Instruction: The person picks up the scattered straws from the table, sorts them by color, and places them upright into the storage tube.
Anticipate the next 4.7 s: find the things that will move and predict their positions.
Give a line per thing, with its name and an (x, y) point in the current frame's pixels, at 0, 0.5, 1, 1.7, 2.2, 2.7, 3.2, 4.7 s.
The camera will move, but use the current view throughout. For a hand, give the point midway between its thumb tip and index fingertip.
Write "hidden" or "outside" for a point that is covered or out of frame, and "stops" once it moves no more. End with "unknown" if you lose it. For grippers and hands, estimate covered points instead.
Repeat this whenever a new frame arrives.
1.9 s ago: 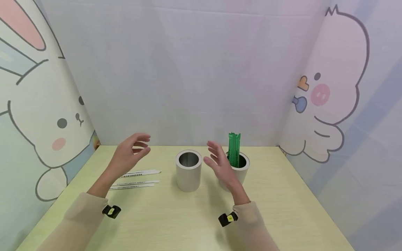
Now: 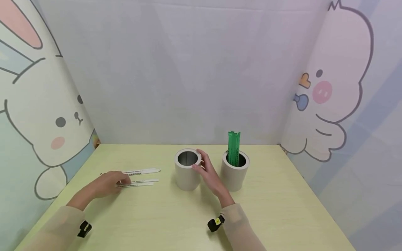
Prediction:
white paper-wrapped straw: (127, 186) (128, 186) (131, 182) (134, 185) (146, 163) (168, 129) (180, 131) (191, 149)
left hand: (123, 190) (123, 189) (134, 182) (134, 188) (146, 163) (165, 132) (178, 131) (131, 180)

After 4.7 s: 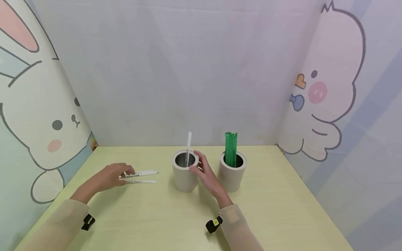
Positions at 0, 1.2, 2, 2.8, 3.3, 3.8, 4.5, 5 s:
white paper-wrapped straw: (129, 182) (131, 176) (158, 140) (173, 128) (180, 141) (190, 149) stops
left hand: (128, 182) (133, 180) (156, 142) (171, 129) (178, 144) (172, 145) (136, 175) (131, 180)

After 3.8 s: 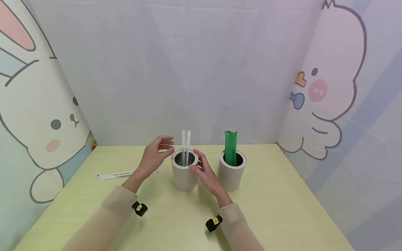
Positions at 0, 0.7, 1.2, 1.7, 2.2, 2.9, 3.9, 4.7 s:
white paper-wrapped straw: (126, 176) (126, 176) (130, 175) (132, 178) (140, 167) (156, 127) (179, 139) (187, 149)
left hand: (172, 145) (135, 175) (131, 179) (132, 179) (140, 168) (155, 130) (177, 141) (156, 149)

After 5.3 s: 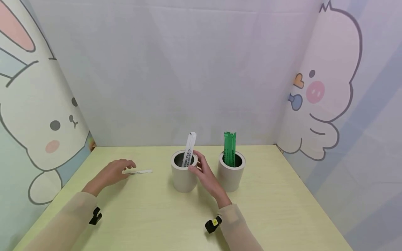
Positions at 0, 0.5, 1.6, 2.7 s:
white paper-wrapped straw: (126, 173) (127, 177) (148, 150) (176, 131)
left hand: (129, 174) (125, 178) (147, 150) (174, 131)

